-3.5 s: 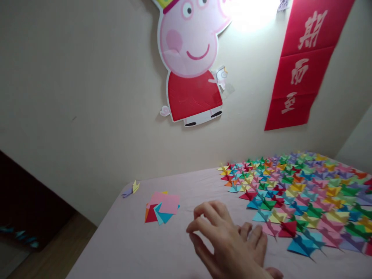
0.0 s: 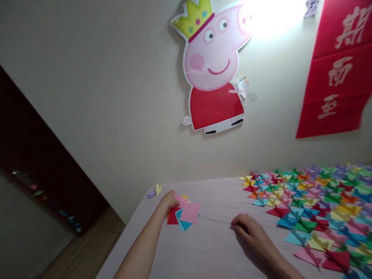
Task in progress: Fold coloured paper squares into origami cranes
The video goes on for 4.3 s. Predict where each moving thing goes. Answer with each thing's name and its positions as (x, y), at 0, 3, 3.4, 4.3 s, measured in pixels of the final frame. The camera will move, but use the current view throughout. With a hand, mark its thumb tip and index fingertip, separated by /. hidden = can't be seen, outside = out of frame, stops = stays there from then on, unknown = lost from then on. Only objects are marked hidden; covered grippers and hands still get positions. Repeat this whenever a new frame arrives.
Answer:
pale yellow paper square: hidden hidden (184, 196) (228, 226)
orange paper square: (169, 216) (169, 216) (170, 215) (175, 197)
right hand: (236, 226)/(234, 229) (237, 227)/(233, 229) (236, 227)/(233, 229) (242, 237)/(232, 233)

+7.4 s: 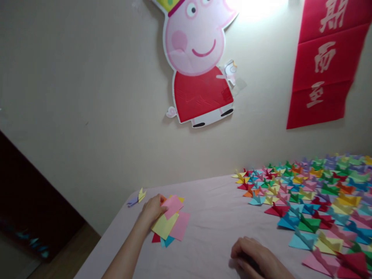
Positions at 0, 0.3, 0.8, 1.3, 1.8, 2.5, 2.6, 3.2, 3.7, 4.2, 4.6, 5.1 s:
pink paper square: (172, 205) (172, 204) (231, 235) (236, 258) (235, 258) (240, 256) (239, 256) (238, 256) (238, 255) (236, 253) (240, 254) (240, 255)
bright yellow paper square: (181, 200) (181, 200) (240, 251) (192, 200) (180, 226) stops
left hand: (164, 209)/(164, 203) (162, 205)/(164, 204) (216, 248)/(224, 252) (213, 264)/(222, 261) (214, 273)/(224, 274) outside/(236, 265) outside/(236, 267) outside/(240, 268) outside/(241, 267) outside/(241, 267) stops

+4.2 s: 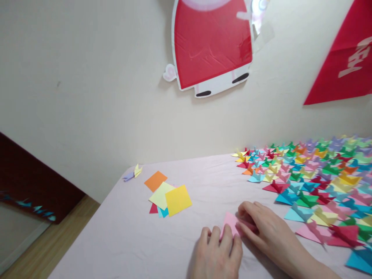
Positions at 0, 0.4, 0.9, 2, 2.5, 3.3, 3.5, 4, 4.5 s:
pink paper square: (232, 223) (236, 224) (236, 225) (231, 219) stops
left hand: (235, 247)/(236, 234) (240, 248)/(237, 235) (237, 248)/(236, 236) (227, 223)/(228, 217) (219, 226)/(225, 217) (215, 224)/(215, 214) (216, 223)/(216, 212) (214, 228)/(218, 214) (215, 228)/(220, 214)
right hand: (242, 222)/(241, 223) (246, 230)/(239, 220) (255, 232)/(239, 213) (240, 224)/(235, 223) (243, 225)/(234, 222) (236, 223)/(234, 222) (237, 223)/(234, 220) (248, 227)/(236, 215) (245, 226)/(233, 212)

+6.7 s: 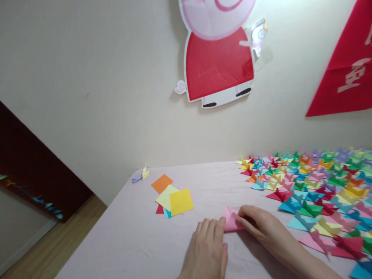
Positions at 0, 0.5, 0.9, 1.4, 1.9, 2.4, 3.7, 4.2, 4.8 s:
left hand: (220, 246)/(227, 223) (223, 246)/(226, 229) (222, 244)/(227, 228) (229, 244)/(227, 223) (250, 263)/(235, 226) (249, 261)/(238, 228) (246, 263)/(236, 234) (228, 222)/(226, 217) (219, 228)/(225, 217)
right hand: (237, 217)/(242, 227) (233, 211)/(234, 214) (233, 210)/(233, 213) (233, 209)/(232, 212) (233, 208)/(233, 213) (242, 218)/(236, 213) (252, 218)/(238, 203) (242, 222)/(233, 214) (243, 222)/(234, 215)

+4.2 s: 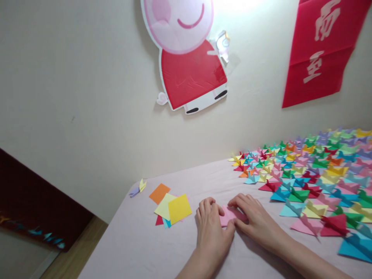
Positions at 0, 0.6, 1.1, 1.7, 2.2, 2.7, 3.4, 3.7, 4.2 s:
left hand: (226, 221)/(223, 217) (218, 229)/(223, 217) (210, 236)/(222, 220) (220, 229)/(219, 212) (210, 234)/(219, 213) (218, 232)/(222, 214) (222, 227)/(230, 221) (227, 228)/(228, 233) (230, 232)/(228, 234)
right hand: (239, 218)/(230, 212) (239, 219)/(231, 213) (239, 218)/(231, 213) (235, 220)/(229, 211) (247, 218)/(232, 209) (240, 222)/(230, 212) (243, 215)/(235, 219) (245, 224)/(236, 229) (240, 223)/(243, 230)

